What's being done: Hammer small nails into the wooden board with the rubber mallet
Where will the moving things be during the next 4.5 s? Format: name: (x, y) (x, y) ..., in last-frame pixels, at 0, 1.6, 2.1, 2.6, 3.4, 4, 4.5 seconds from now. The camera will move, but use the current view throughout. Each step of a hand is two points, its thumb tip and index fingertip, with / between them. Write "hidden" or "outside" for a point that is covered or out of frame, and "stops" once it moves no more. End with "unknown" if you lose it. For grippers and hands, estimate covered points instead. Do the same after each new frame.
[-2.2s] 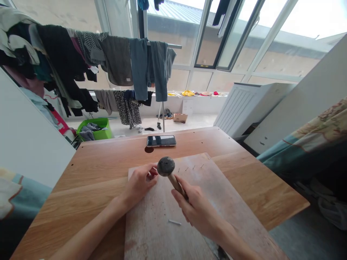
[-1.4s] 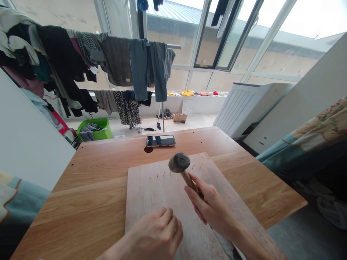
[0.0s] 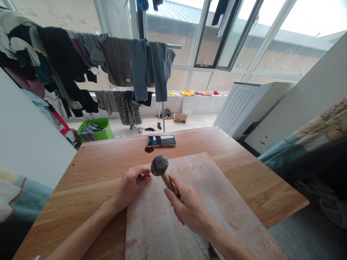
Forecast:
rubber mallet with black head and white grip: (168, 182) (212, 200) stops
pale wooden board: (187, 213) (188, 209) (246, 198) (210, 198) (188, 204) stops
small steel nail: (148, 177) (154, 176) (154, 176) (154, 176) (156, 171) hidden hidden
right hand: (165, 190)/(160, 183) (252, 212)/(244, 197) unknown

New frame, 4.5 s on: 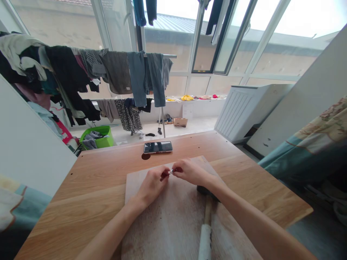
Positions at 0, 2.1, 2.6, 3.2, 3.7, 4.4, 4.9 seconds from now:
rubber mallet with black head and white grip: (208, 209) (208, 209) (208, 209) (200, 209) (226, 198) (222, 190) (210, 178)
pale wooden board: (182, 214) (115, 225) (171, 211) stops
small steel nail: hidden (93, 191) (93, 191) (151, 177) (190, 168) stops
left hand: (168, 176)/(172, 175) (46, 257)/(45, 234) unknown
right hand: (170, 174)/(170, 171) (176, 234)/(172, 209) (231, 209)/(227, 206) (190, 227)/(194, 231) (223, 205)/(226, 190) (217, 193)/(213, 187) (207, 180)/(201, 174)

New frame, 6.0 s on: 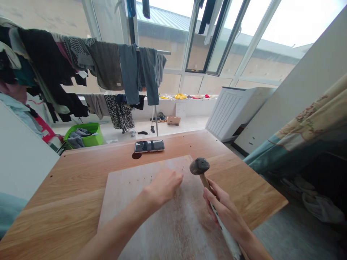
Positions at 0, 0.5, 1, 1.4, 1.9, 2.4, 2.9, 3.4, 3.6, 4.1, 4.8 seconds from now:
rubber mallet with black head and white grip: (206, 183) (206, 184) (200, 183) (194, 178) (188, 179) (198, 182) (197, 183) (200, 183) (199, 183) (193, 182) (181, 178)
small steel nail: hidden hidden hidden hidden hidden hidden hidden (172, 194) (167, 171) stops
left hand: (169, 185)/(177, 186) (174, 169)/(176, 169) (174, 170)/(177, 169) (175, 169)/(177, 166) (175, 170)/(177, 161) unknown
right hand: (203, 187)/(199, 182) (203, 187)/(199, 179) (198, 187)/(194, 176) (190, 181)/(186, 173) (186, 183)/(182, 175) (195, 186)/(191, 177) (195, 189)/(191, 178) (198, 188)/(194, 178) (198, 188)/(193, 178) (190, 188)/(186, 178) (180, 181)/(175, 179)

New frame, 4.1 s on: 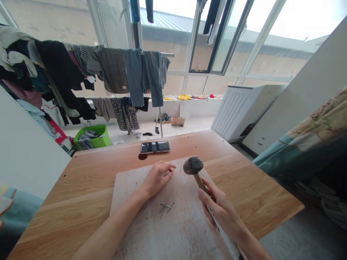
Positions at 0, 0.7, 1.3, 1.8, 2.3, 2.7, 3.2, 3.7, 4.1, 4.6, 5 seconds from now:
rubber mallet with black head and white grip: (200, 183) (188, 178) (185, 182) (190, 179) (191, 179) (192, 179) (191, 179) (181, 182) stops
left hand: (172, 172)/(177, 169) (173, 173)/(177, 167) (171, 173)/(175, 169) (166, 200)/(169, 193) (165, 199)/(168, 204) (165, 171)/(167, 171) (168, 174)/(168, 172) (168, 174)/(168, 169) (167, 174)/(168, 165) (166, 174)/(167, 167) (153, 186)/(159, 185)
right hand: (197, 189)/(193, 179) (187, 181)/(182, 180) (185, 186)/(178, 180) (189, 184)/(183, 177) (189, 183)/(183, 176) (189, 182)/(184, 175) (189, 183)/(183, 173) (180, 187)/(172, 177) (178, 189)/(171, 178) (179, 190)/(171, 180) (180, 189)/(173, 178)

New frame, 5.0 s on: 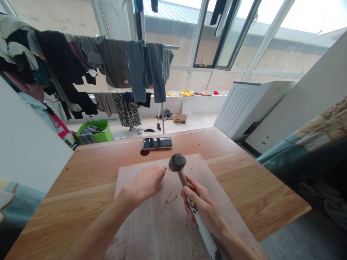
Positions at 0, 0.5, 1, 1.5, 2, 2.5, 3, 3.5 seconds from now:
rubber mallet with black head and white grip: (183, 180) (184, 180) (183, 180) (182, 180) (178, 176) (173, 181) stops
left hand: (154, 182)/(161, 182) (158, 172)/(162, 173) (158, 173)/(162, 175) (159, 173)/(162, 173) (161, 173)/(163, 170) (161, 174)/(162, 171) (160, 174)/(161, 170) (160, 175)/(157, 170)
right hand: (182, 186)/(175, 174) (183, 185)/(177, 174) (183, 186)/(176, 174) (181, 184)/(174, 176) (176, 181)/(170, 172) (172, 187)/(165, 176) stops

